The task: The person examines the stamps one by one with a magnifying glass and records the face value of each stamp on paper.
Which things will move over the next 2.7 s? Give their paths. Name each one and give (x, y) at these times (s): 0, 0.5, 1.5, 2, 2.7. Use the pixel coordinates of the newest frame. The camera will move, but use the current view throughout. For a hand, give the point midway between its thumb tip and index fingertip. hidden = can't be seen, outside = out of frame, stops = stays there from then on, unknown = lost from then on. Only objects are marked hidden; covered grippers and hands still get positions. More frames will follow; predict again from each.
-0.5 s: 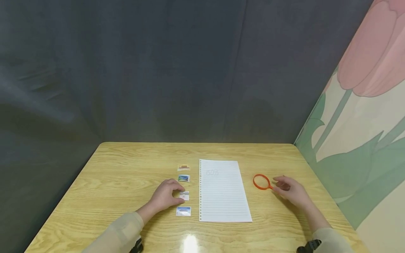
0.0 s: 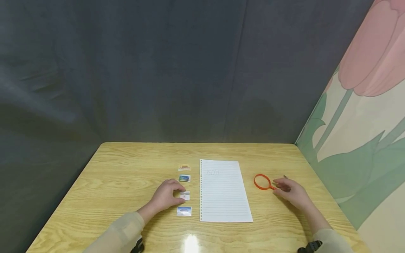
orange magnifying glass: (269, 186) (269, 185) (245, 178) (210, 185) (195, 191)
right hand: (278, 186) (277, 188) (255, 181) (219, 186) (204, 191)

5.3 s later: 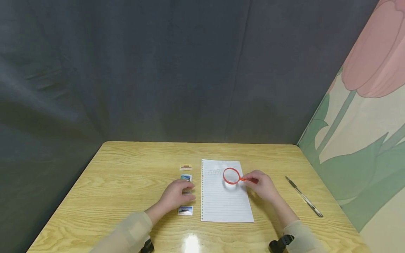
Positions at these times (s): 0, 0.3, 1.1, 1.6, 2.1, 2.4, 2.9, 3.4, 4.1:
orange magnifying glass: (239, 179) (258, 177) (275, 184) stops
black and clear pen: (304, 196) (304, 196) (304, 196) (304, 196) (304, 196) (304, 196) (291, 182) (291, 181) (291, 175)
left hand: (199, 192) (211, 197) (221, 204) (220, 205) (220, 207) unknown
right hand: (248, 182) (267, 180) (284, 187) (285, 190) (292, 183) (298, 181) (298, 182) (297, 183) (296, 176)

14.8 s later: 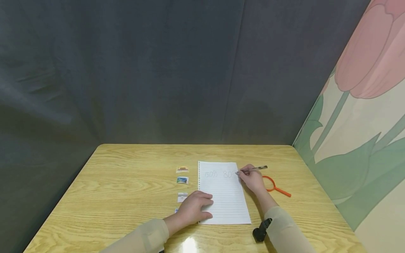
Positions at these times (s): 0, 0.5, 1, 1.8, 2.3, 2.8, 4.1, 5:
black and clear pen: (251, 169) (252, 171) (251, 169) (251, 170) (251, 170) (251, 170) (260, 181) (285, 189)
right hand: (245, 172) (246, 174) (244, 173) (244, 174) (244, 175) (244, 174) (257, 171) (283, 173)

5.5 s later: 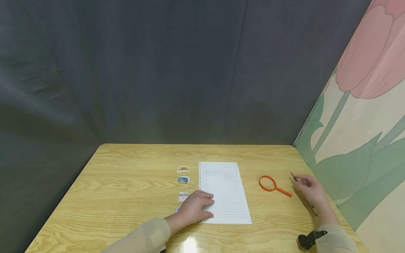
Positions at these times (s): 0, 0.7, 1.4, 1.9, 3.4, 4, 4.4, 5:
orange magnifying glass: (275, 187) (275, 187) (275, 187) (275, 187) (271, 181) (247, 177) (229, 179) (205, 179)
black and clear pen: (302, 192) (293, 179) (291, 182) (288, 185) stops
right hand: (299, 180) (297, 180) (281, 181) (281, 186) (277, 184) (255, 180) (237, 181) (212, 180)

